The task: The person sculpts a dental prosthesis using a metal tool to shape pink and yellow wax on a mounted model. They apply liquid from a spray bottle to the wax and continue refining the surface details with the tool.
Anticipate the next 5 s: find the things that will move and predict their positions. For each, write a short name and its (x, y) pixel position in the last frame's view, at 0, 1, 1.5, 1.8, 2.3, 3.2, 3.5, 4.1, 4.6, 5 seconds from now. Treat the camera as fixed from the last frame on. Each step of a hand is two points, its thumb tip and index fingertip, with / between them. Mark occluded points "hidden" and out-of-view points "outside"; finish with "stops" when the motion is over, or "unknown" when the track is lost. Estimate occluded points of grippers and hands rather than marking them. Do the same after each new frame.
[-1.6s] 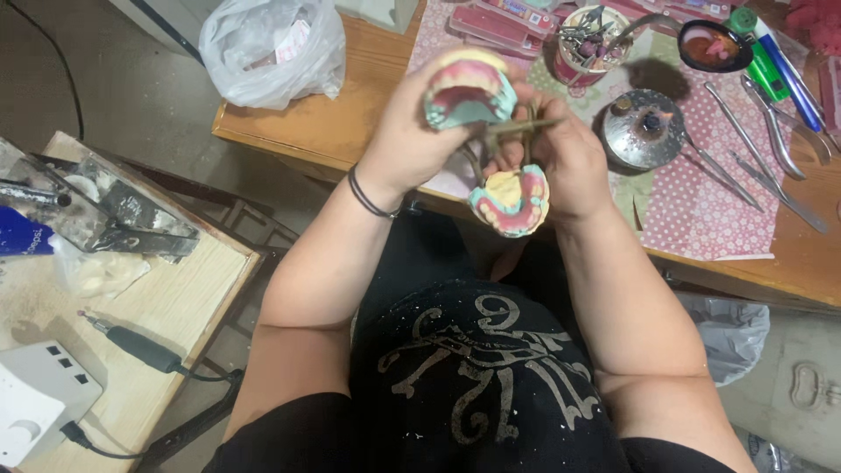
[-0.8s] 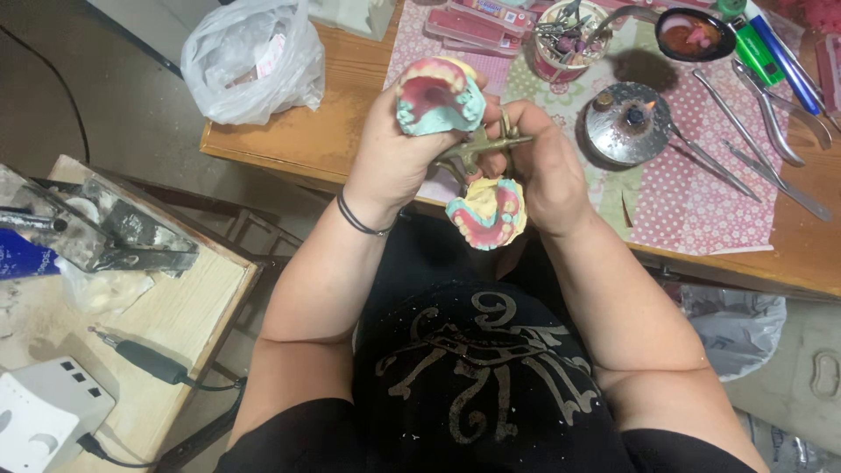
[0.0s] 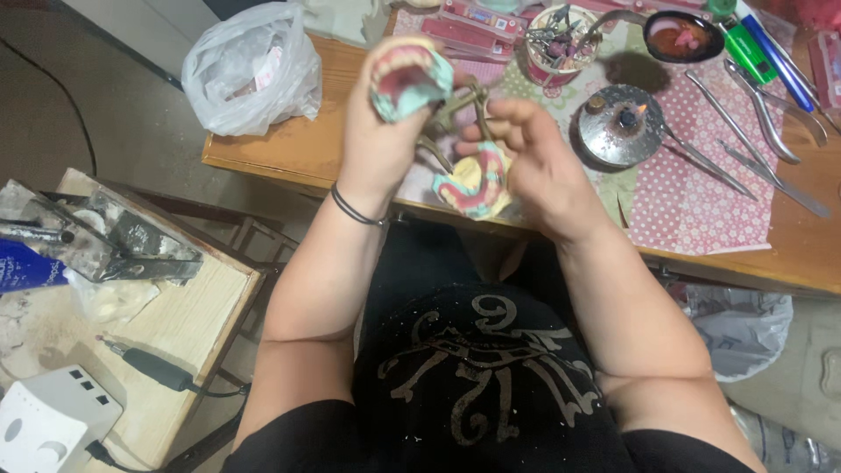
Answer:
dental model with pink wax on metal articulator: (444, 129) (508, 136) (513, 149) stops
long double-ended metal wax carving tool: (727, 118) (727, 118) (727, 118) (735, 126) (728, 161) (669, 146) (667, 142) (660, 139) (669, 151) (673, 147)
left hand: (437, 94)/(427, 50) (508, 187)/(492, 87) (515, 194)/(499, 108) (520, 196)/(497, 102) (520, 192)/(515, 95) (508, 188)/(515, 98) stops
right hand: (501, 166)/(486, 123) (512, 192)/(526, 128) (778, 148)/(780, 140) (751, 153)/(756, 130) (625, 155)/(659, 145) (575, 137)/(595, 135) stops

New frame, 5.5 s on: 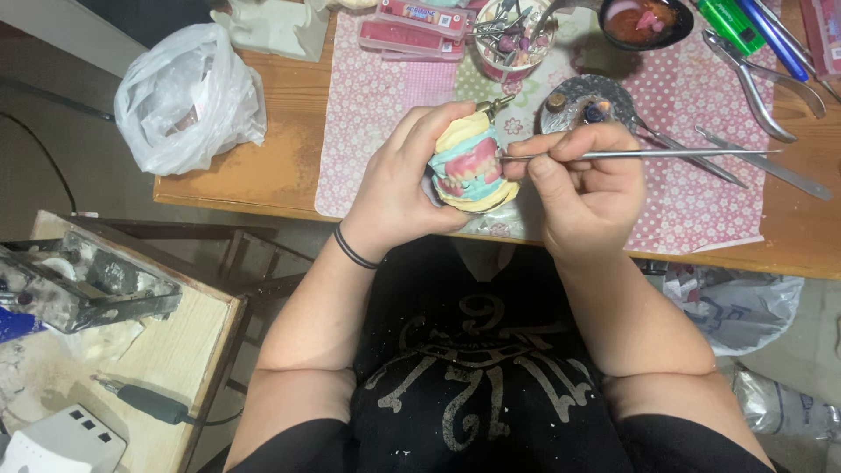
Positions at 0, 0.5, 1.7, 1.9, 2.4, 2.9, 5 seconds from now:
long double-ended metal wax carving tool: (639, 154) (646, 150) (645, 175) (646, 172) (652, 154) (653, 153) hidden
left hand: (467, 210)/(470, 109) (470, 208)/(475, 108) (470, 210)/(478, 109) (471, 212)/(477, 107) (472, 210)/(478, 108) (474, 211)/(478, 109) (490, 227)/(468, 115)
right hand: (538, 158)/(564, 154) (539, 154)/(566, 151) (543, 165)/(566, 169) (544, 162)/(567, 166) (551, 156)/(581, 155) (554, 157)/(581, 155) outside

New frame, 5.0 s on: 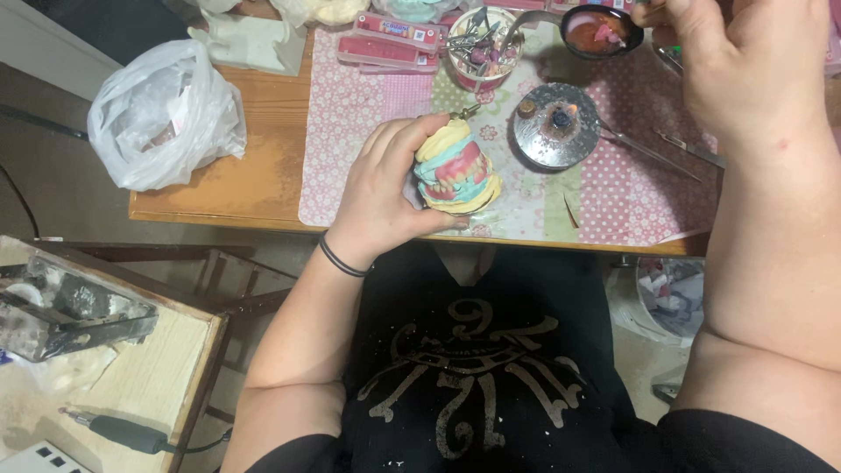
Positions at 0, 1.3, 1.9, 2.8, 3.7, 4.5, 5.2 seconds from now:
long double-ended metal wax carving tool: hidden (606, 158) (605, 152) (604, 173) (607, 134) (601, 132) (621, 150)
right hand: outside/(657, 4) (511, 158)/(532, 157) (512, 157)/(533, 154) (512, 163)/(527, 169) (516, 157)/(535, 148) (514, 156)/(532, 146) (517, 160)/(538, 156)

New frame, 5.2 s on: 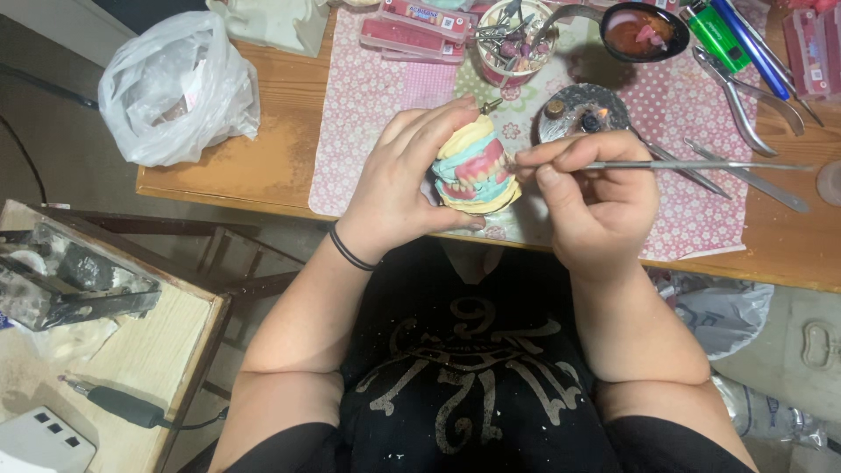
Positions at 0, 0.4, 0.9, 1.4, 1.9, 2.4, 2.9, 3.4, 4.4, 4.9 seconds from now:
long double-ended metal wax carving tool: (660, 164) (654, 174) (656, 160) (644, 187) (641, 191) (651, 184) (649, 189) (639, 211) (653, 190) (654, 162)
right hand: (545, 165)/(568, 163) (542, 164)/(561, 165) (543, 165)/(565, 163) (530, 169)/(554, 171) (528, 173)/(545, 176) (531, 173)/(552, 176) (526, 177)/(543, 182) (529, 185)/(544, 189) (538, 172)/(560, 177) (541, 168)/(565, 166)

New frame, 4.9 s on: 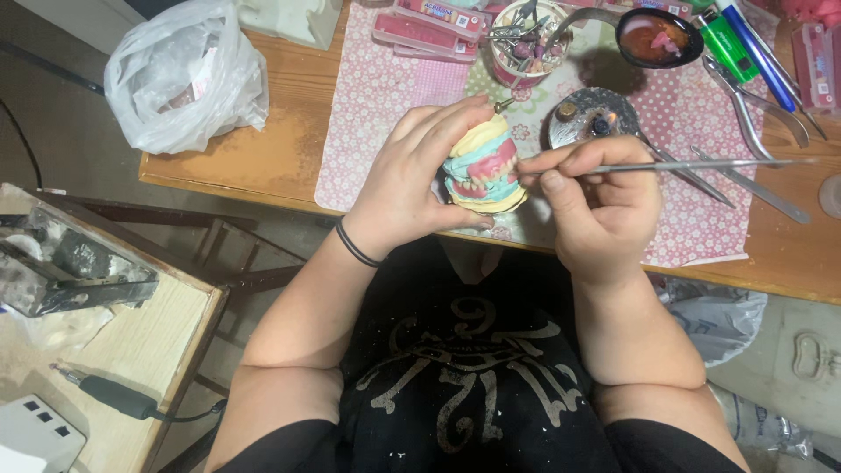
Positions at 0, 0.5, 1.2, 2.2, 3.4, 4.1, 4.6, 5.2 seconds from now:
long double-ended metal wax carving tool: (668, 166) (662, 178) (599, 228) (611, 225) (659, 169) (718, 22) (711, 94) (700, 200)
right hand: (553, 167)/(578, 166) (558, 174)/(583, 171) (539, 192)/(568, 200) (539, 195)/(571, 203) (555, 166)/(590, 162) (738, 19)/(739, 4) (755, 3)/(727, 10) (595, 174)/(630, 174)

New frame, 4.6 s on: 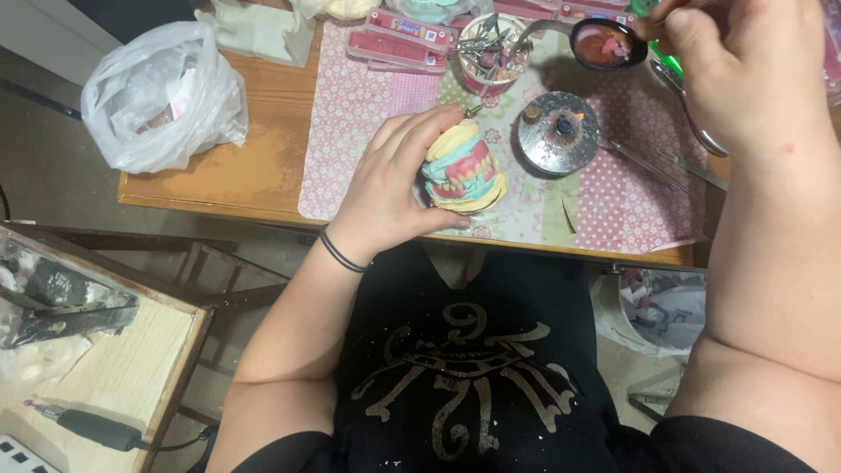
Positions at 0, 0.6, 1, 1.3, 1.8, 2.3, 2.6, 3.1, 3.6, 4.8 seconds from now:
long double-ended metal wax carving tool: (653, 95) (650, 187) (604, 187) (605, 186) (601, 192) (610, 181) (610, 178) (606, 187) (602, 186) (602, 198)
left hand: (472, 223)/(457, 117) (473, 216)/(443, 115) (478, 217)/(439, 115) (479, 217)/(441, 116) stops
right hand: (684, 15)/(660, 22) (558, 170)/(588, 168) (510, 171)/(537, 171) (511, 169)/(539, 169) (506, 170)/(531, 174) (506, 173)/(531, 175) (507, 167)/(536, 167) (504, 173)/(529, 175) stops

